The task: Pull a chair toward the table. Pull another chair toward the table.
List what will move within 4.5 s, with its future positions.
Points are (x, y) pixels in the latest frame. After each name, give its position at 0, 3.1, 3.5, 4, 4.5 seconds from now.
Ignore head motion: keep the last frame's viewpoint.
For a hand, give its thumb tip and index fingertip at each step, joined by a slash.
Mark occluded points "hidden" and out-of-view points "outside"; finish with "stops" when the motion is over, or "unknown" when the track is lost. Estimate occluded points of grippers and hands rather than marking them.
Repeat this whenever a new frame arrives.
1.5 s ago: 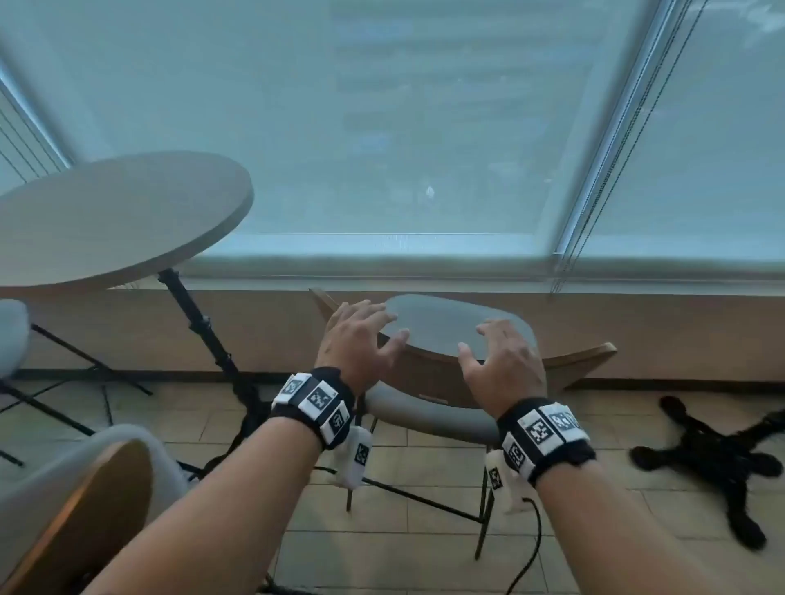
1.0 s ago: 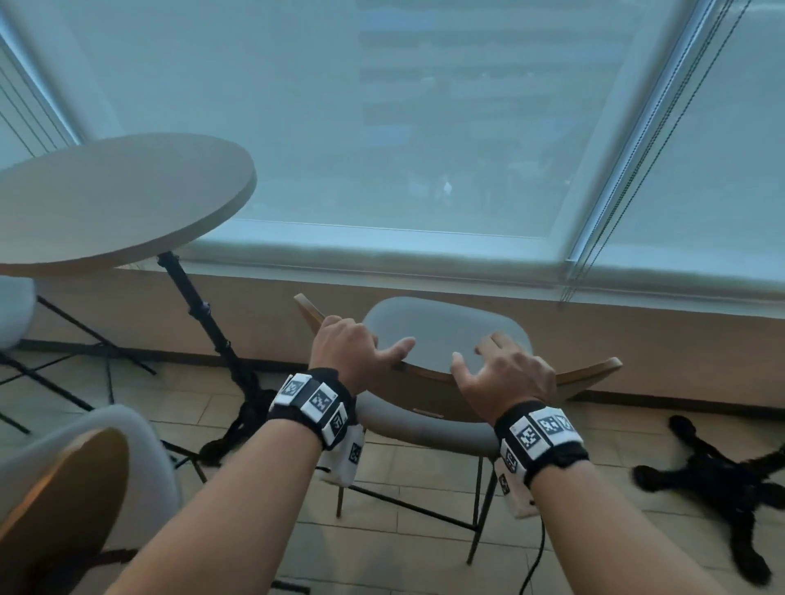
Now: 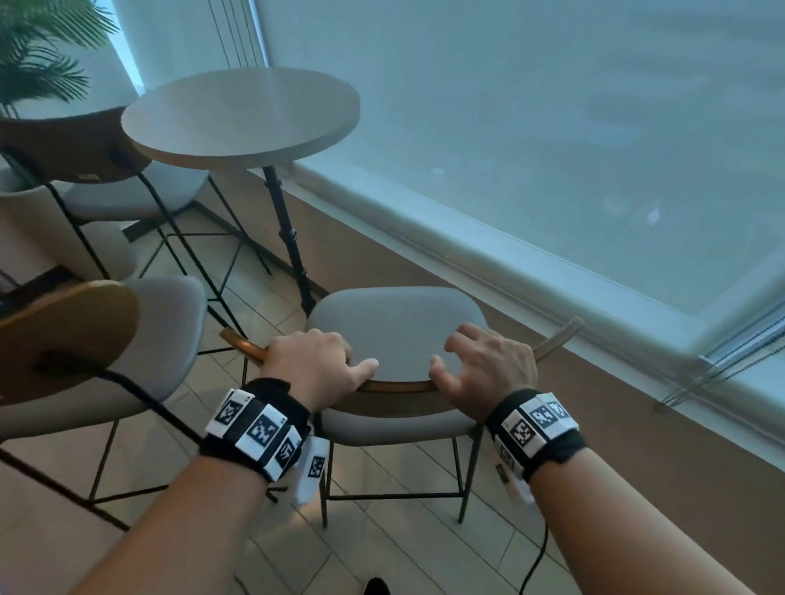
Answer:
grey padded bar chair with wooden backrest: (395, 362) (410, 331) stops
grey padded bar chair with wooden backrest: (98, 356) (98, 356) (26, 339) (24, 327) (32, 343)
left hand: (377, 355)/(334, 376) outside outside outside outside
right hand: (432, 350)/(452, 356) (66, 440)/(81, 418) outside/(11, 285) outside/(35, 273) outside

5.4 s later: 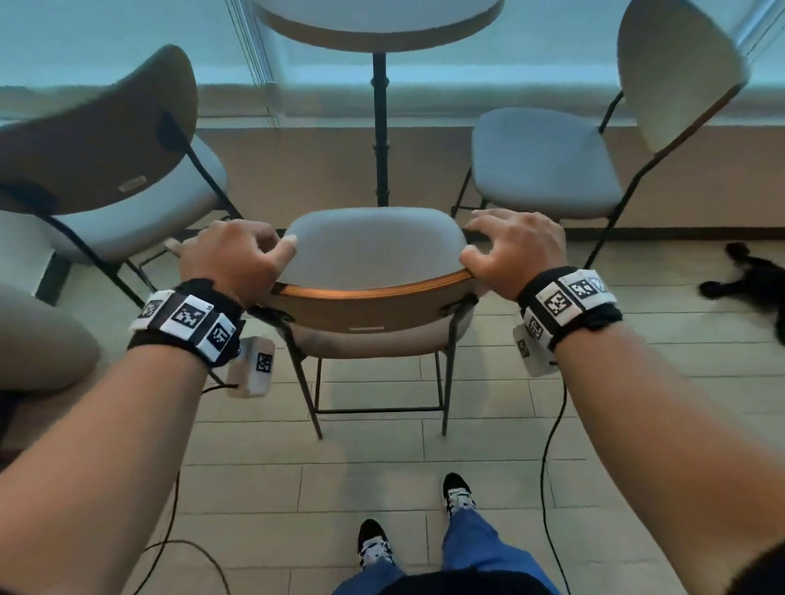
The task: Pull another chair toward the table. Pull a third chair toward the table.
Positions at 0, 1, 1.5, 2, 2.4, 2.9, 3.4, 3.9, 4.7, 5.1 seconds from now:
grey padded bar chair with wooden backrest: (129, 196) (129, 196) (129, 196) (129, 196) (138, 177) (117, 198) (119, 208) (130, 200) (137, 185) (158, 184)

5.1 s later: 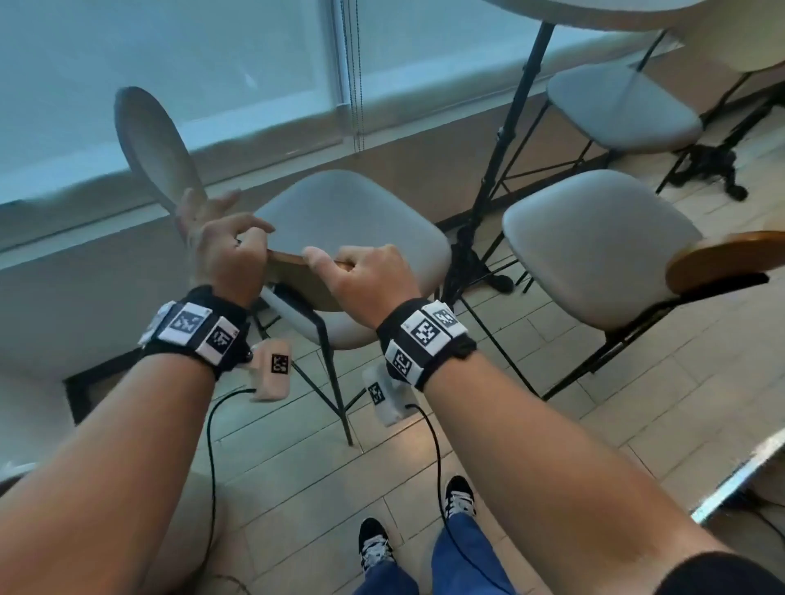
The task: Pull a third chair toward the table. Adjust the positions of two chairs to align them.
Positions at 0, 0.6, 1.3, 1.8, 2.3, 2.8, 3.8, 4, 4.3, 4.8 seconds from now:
grey padded bar chair with wooden backrest: (601, 249) (601, 249) (601, 249) (601, 249) (601, 249) (609, 251) (611, 254) stops
grey padded bar chair with wooden backrest: (350, 245) (360, 218) (361, 210) (353, 219) (353, 219) (355, 216) (351, 210) (350, 212) (351, 210) (356, 206)
left hand: (254, 236)/(274, 229) (255, 172)/(280, 166) (250, 144)/(276, 150) (349, 450)/(340, 456) (458, 283)/(447, 281) (460, 231)/(446, 210) (446, 236)/(428, 210) stops
right hand: (309, 247)/(342, 292) (297, 182)/(318, 223) (286, 167)/(307, 201) (463, 421)/(476, 433) (514, 276)/(519, 275) (514, 233)/(539, 217) (521, 248)/(543, 231) (520, 250)/(540, 234) (523, 252)/(543, 235) (523, 254)/(544, 239)

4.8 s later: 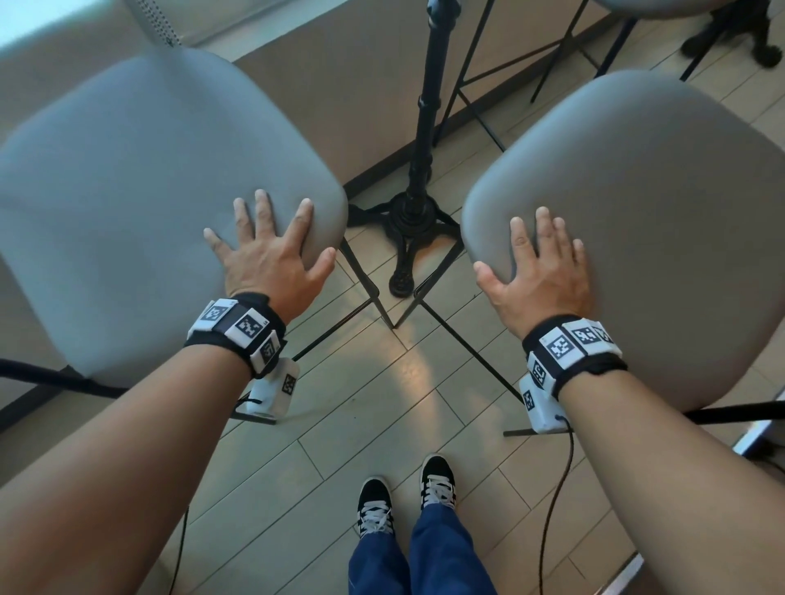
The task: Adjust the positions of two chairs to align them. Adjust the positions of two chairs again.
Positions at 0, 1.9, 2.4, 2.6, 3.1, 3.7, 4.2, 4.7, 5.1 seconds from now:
grey padded bar chair with wooden backrest: (662, 7) (662, 7) (662, 7) (662, 7) (662, 7) outside outside outside outside
grey padded bar chair with wooden backrest: (640, 233) (640, 236) (640, 236) (640, 236) (640, 236) (639, 236) (645, 242) (648, 243) (656, 241)
grey padded bar chair with wooden backrest: (162, 211) (247, 207) stops

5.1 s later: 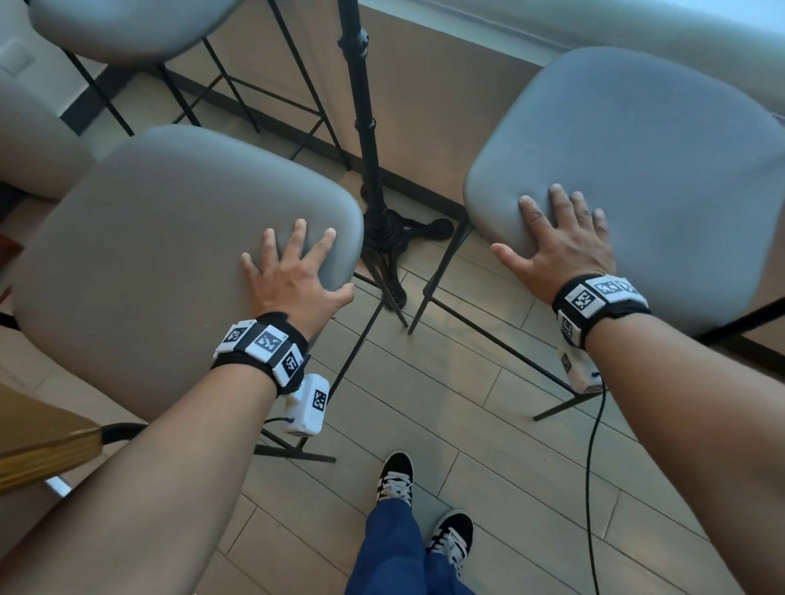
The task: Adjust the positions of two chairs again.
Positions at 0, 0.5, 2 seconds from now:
left hand: (350, 284)/(328, 229) (350, 294)/(329, 238) (342, 288)/(322, 245)

